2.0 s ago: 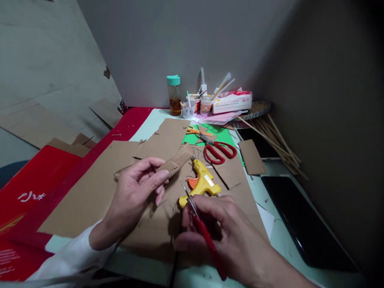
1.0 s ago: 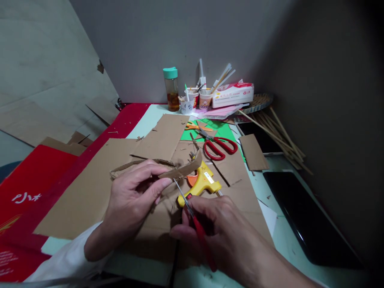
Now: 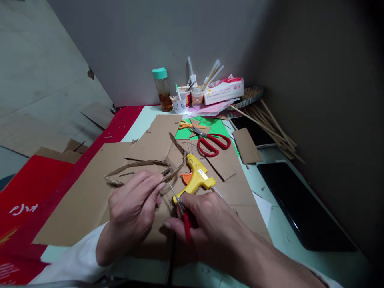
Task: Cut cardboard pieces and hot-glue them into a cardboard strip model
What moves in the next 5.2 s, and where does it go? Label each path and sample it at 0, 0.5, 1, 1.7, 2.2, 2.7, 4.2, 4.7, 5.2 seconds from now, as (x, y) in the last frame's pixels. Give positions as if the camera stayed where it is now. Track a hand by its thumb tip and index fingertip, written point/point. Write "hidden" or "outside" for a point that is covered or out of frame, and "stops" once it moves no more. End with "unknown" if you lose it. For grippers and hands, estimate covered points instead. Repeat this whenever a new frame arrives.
small red-handled scissors: (183, 212) (182, 214) (186, 208) (186, 219) (191, 211) (189, 208) (190, 211) (188, 207) (184, 210)
slotted cardboard strip: (179, 168) (179, 168) (184, 176) (168, 161) (174, 163) stops
left hand: (159, 184)/(169, 189) (161, 186)/(169, 193) (164, 190)/(174, 195) (159, 171)/(158, 168) (165, 182)/(164, 183) (162, 182)/(164, 183) (160, 182)/(164, 179) (160, 185)/(170, 184) (159, 187)/(171, 190)
right hand: (170, 223)/(189, 223) (171, 218)/(186, 222) (159, 219)/(185, 231) (152, 246)/(183, 250) (161, 228)/(187, 246) (158, 222)/(188, 248) (154, 215)/(190, 254) (157, 214)/(192, 241) (156, 216)/(184, 236)

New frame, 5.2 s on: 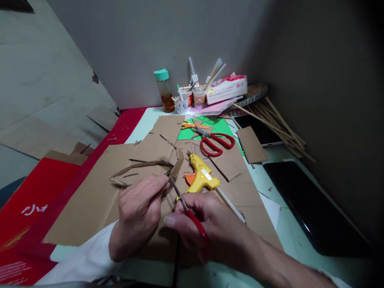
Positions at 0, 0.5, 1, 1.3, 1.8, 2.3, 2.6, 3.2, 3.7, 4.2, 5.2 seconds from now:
small red-handled scissors: (187, 211) (190, 198) (190, 200) (187, 210) (183, 214) (197, 216) (197, 216) (196, 213) (192, 214) (188, 214) (188, 204)
slotted cardboard strip: (178, 166) (176, 164) (177, 165) (179, 166) (161, 157) (175, 168) (177, 173) (179, 173) stops
left hand: (162, 188)/(174, 191) (161, 186)/(173, 190) (161, 185)/(173, 191) (163, 186)/(175, 190) (155, 176)/(158, 174) (156, 174)/(158, 172) (157, 176)/(160, 175) (168, 179)/(166, 173) (167, 178)/(168, 176) (165, 182)/(171, 180) (166, 181)/(173, 181)
right hand: (159, 217)/(188, 237) (171, 201)/(187, 230) (177, 192)/(184, 231) (162, 213)/(184, 237) (154, 227)/(181, 245) (165, 237)/(193, 241) (170, 235)/(195, 236) (175, 227)/(195, 231) (164, 231)/(195, 236) (159, 226)/(194, 226) (163, 210)/(187, 234)

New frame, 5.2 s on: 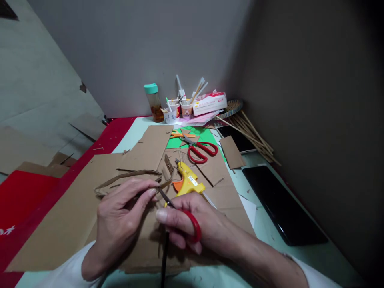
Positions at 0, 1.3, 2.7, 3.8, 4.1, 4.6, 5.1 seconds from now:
small red-handled scissors: (175, 209) (178, 217) (177, 214) (177, 216) (175, 215) (172, 216) (175, 212)
slotted cardboard strip: (169, 181) (170, 180) (149, 174) (145, 172) (142, 171) (140, 175) (145, 172)
left hand: (154, 189)/(161, 188) (152, 186)/(159, 185) (152, 183)/(149, 184) (156, 191)/(148, 194) (154, 190)/(149, 195) stops
right hand: (151, 216)/(174, 239) (155, 231)/(174, 230) (164, 238)/(172, 239) (154, 235)/(172, 253) (153, 242)/(164, 248) (147, 224)/(158, 248) (152, 219)/(169, 244)

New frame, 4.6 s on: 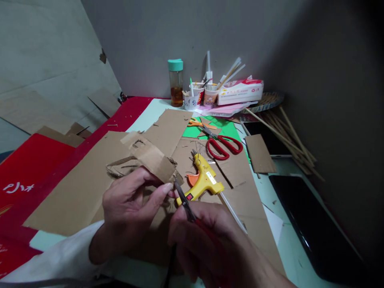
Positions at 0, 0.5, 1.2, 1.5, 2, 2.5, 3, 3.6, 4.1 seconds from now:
small red-handled scissors: (193, 218) (197, 214) (194, 214) (196, 213) (195, 212) (188, 207) (186, 200) (187, 202) (180, 171)
slotted cardboard strip: (157, 161) (162, 159) (164, 166) (163, 163) (168, 161) (167, 140) (170, 141) (153, 146) (168, 174)
left hand: (167, 180)/(166, 188) (167, 181)/(165, 187) (170, 183)/(182, 186) (169, 180)/(180, 180) (162, 178)/(185, 182) (166, 165)/(186, 165) (169, 164)/(179, 168) (155, 140)/(154, 133) (183, 177)/(186, 180)
right hand: (164, 222)/(172, 251) (169, 217)/(186, 250) (169, 219)/(184, 247) (164, 216)/(183, 240) (174, 208)/(168, 223) (151, 208)/(159, 223) (150, 207)/(165, 215) (142, 234)/(168, 198) (194, 182)/(183, 175)

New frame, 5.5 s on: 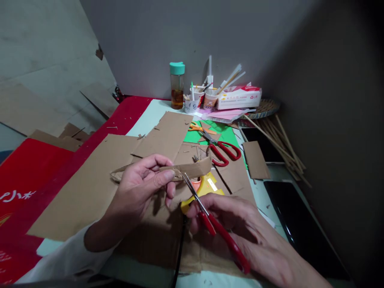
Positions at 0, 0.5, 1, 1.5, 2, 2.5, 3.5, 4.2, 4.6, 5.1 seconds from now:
small red-handled scissors: (206, 214) (200, 218) (201, 215) (201, 210) (199, 212) (199, 211) (195, 211) stops
slotted cardboard strip: (193, 170) (190, 176) (191, 178) (190, 175) (189, 174) (190, 175) (188, 172) (189, 173) (190, 164) (192, 167)
left hand: (181, 170)/(173, 170) (174, 167)/(170, 175) (179, 170)/(169, 168) (176, 170)/(165, 167) (178, 170)/(163, 173) (178, 170)/(164, 173) (172, 171)/(166, 173) (171, 171)/(168, 174) (172, 172)/(169, 174) (173, 175)/(168, 177)
right hand: (212, 233)/(187, 221) (213, 238)/(182, 227) (202, 223)/(181, 226) (202, 216)/(184, 224) (209, 220)/(183, 225) (200, 217)/(182, 225) (192, 217)/(182, 222) (187, 217)/(178, 222) (186, 219)/(179, 222) (185, 217)/(180, 218)

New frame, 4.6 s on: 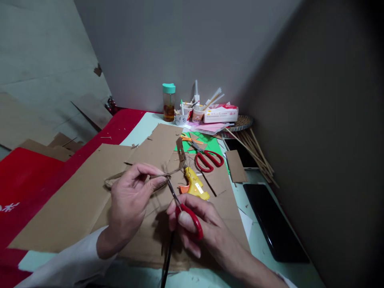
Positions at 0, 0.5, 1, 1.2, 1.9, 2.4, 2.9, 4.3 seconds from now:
small red-handled scissors: (179, 206) (181, 205) (190, 194) (186, 193) (185, 199) (186, 205) (186, 204) (183, 206)
slotted cardboard strip: (179, 168) (181, 171) (196, 163) (194, 162) (174, 163) (187, 177) stops
left hand: (164, 175)/(161, 176) (165, 177)/(161, 178) (190, 202)/(187, 178) (194, 212)/(190, 182) (166, 178)/(163, 170) (165, 179)/(167, 177) (167, 182)/(170, 181) (165, 182)/(171, 185)
right hand: (175, 211)/(170, 218) (175, 209)/(170, 214) (182, 196)/(179, 196) (182, 196)/(174, 194) (189, 209)/(180, 207) (179, 214)/(174, 216) (179, 206)/(176, 214) (172, 217)/(169, 213)

